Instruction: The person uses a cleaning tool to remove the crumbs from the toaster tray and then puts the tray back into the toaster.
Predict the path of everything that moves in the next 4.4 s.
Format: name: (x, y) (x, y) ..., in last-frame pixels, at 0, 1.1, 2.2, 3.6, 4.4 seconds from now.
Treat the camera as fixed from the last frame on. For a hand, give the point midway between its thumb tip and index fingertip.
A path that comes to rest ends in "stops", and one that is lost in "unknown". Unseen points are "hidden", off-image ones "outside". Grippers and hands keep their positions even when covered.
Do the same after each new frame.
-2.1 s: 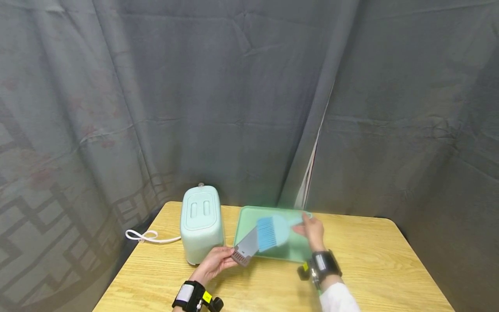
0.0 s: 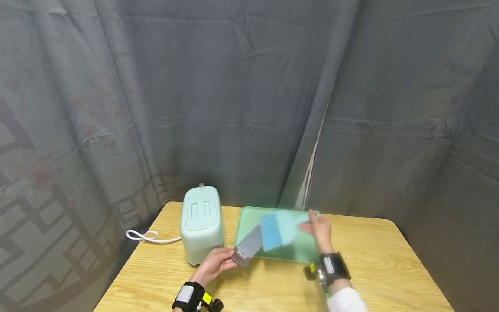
gray toaster crumb tray: (249, 246) (245, 251) (249, 246) (250, 245) (238, 256)
light blue hand brush: (281, 229) (267, 235) (280, 230) (301, 229) (259, 236)
right hand: (315, 216) (296, 217) (313, 218) (336, 220) (291, 215)

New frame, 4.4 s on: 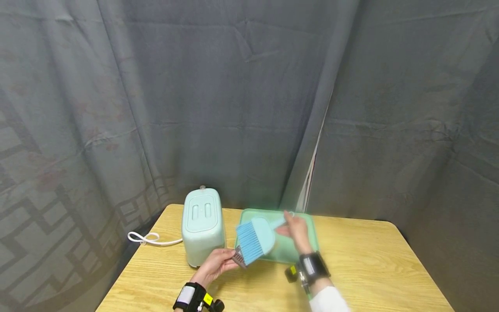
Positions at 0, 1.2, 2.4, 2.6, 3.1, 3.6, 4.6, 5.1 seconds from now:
gray toaster crumb tray: (239, 257) (244, 255) (249, 250) stops
light blue hand brush: (260, 237) (265, 239) (280, 235) (283, 235) (287, 234) (291, 235) (298, 236) (277, 228)
right hand: (291, 216) (299, 220) (314, 222) (316, 222) (321, 224) (324, 224) (330, 226) (313, 216)

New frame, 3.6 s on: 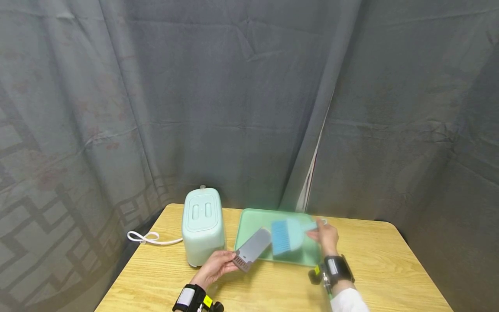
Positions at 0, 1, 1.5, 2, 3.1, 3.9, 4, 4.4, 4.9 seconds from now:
gray toaster crumb tray: (253, 250) (252, 248) (249, 249) (242, 260) (248, 253) (250, 251) stops
light blue hand brush: (291, 235) (299, 236) (277, 227) (261, 237) (272, 234) (281, 233) (282, 234) (284, 235) (287, 235)
right hand: (324, 224) (330, 226) (313, 216) (292, 219) (303, 221) (314, 223) (315, 223) (317, 223) (321, 224)

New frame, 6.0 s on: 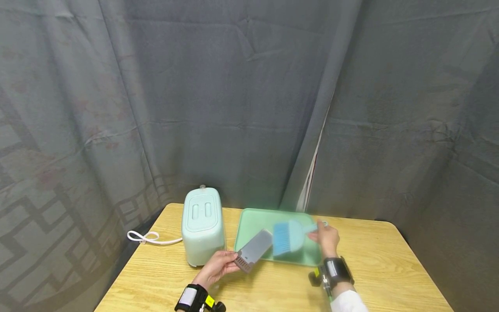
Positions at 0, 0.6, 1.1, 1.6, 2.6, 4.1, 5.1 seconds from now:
light blue hand brush: (292, 237) (293, 236) (299, 238) (279, 234) (270, 239) (284, 237) (289, 238)
right hand: (325, 227) (326, 227) (330, 228) (312, 219) (301, 221) (316, 222) (319, 223)

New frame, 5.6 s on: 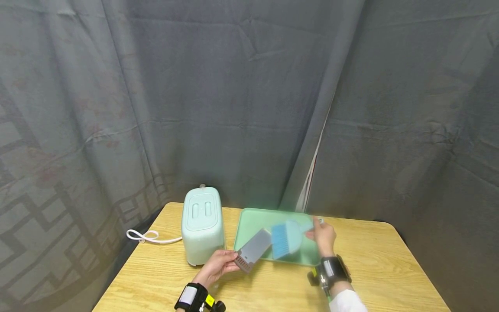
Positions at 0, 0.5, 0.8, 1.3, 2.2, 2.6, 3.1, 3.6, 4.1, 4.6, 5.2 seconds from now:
light blue hand brush: (290, 237) (294, 238) (297, 237) (270, 233) (273, 235) (277, 234) (281, 233) (284, 235) (287, 235) (288, 235) (291, 236)
right hand: (320, 223) (323, 225) (325, 225) (300, 216) (303, 218) (307, 219) (312, 220) (315, 222) (316, 223) (318, 223) (320, 225)

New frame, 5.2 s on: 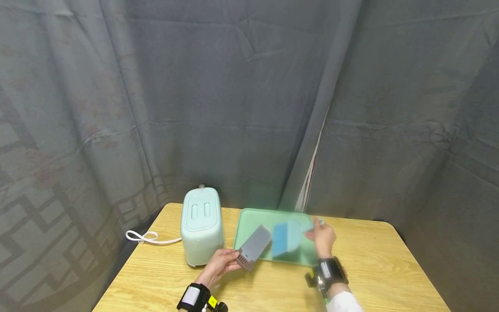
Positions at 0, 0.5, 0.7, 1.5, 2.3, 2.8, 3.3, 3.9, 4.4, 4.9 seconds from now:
gray toaster crumb tray: (254, 247) (252, 245) (252, 246) (246, 254) (251, 250) stops
light blue hand brush: (290, 236) (294, 237) (287, 229) (269, 240) (277, 236) (281, 236) (283, 236) (286, 235) (290, 235) (281, 230)
right hand: (319, 225) (323, 225) (318, 218) (295, 218) (303, 219) (305, 220) (306, 220) (308, 220) stops

